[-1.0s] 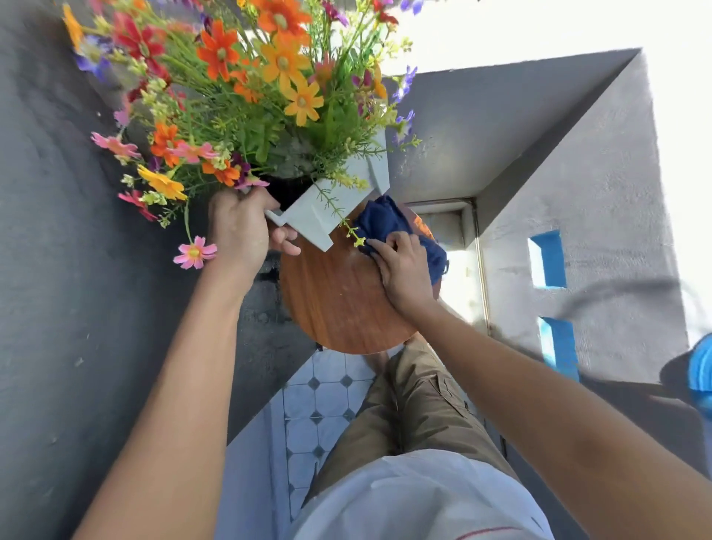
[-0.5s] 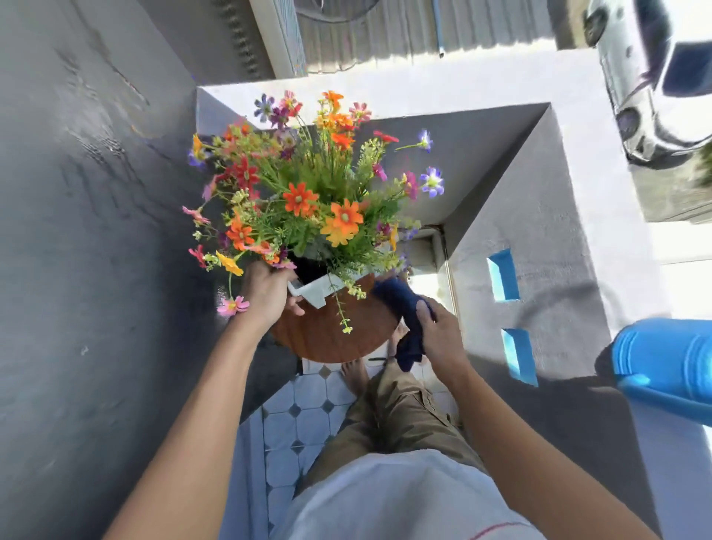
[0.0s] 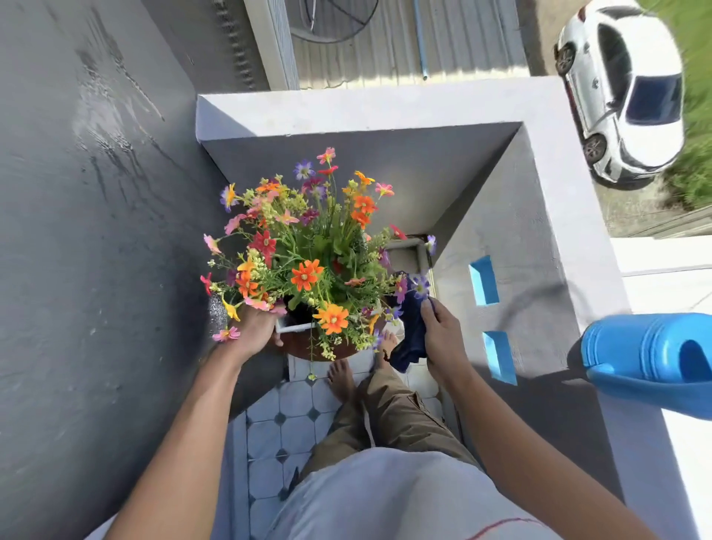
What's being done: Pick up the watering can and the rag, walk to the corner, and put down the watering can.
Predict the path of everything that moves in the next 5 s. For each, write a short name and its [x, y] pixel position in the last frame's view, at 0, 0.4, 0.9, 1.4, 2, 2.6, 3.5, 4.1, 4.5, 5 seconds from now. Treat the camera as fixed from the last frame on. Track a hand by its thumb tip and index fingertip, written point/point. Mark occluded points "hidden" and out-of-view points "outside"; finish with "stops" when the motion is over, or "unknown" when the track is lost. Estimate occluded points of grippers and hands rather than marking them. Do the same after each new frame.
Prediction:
white pot of colorful flowers: [314, 267] [306, 282] [304, 281] [304, 281] [304, 281] [304, 281] [304, 281] hidden hidden hidden
dark blue rag: [409, 325] [411, 317] [525, 339] outside outside outside [455, 333] [434, 329] [420, 326] [406, 294]
blue watering can: [653, 359] [653, 359] [653, 359] [653, 359] [695, 364] [629, 335] [426, 300] [416, 306] [425, 310] [425, 310]
left hand: [277, 310]/[287, 317] [266, 322]/[275, 336] [397, 352]/[379, 363] outside outside [623, 303]/[631, 334] [417, 301]/[411, 312] [408, 305]/[406, 310] [409, 297]/[415, 304] [395, 291]/[391, 288]
right hand: [423, 304]/[410, 307] [426, 304]/[412, 306] [561, 321]/[535, 319] outside outside outside [470, 325]/[462, 327] [442, 325]/[438, 326] [426, 323]/[426, 326] [419, 305]/[420, 294]

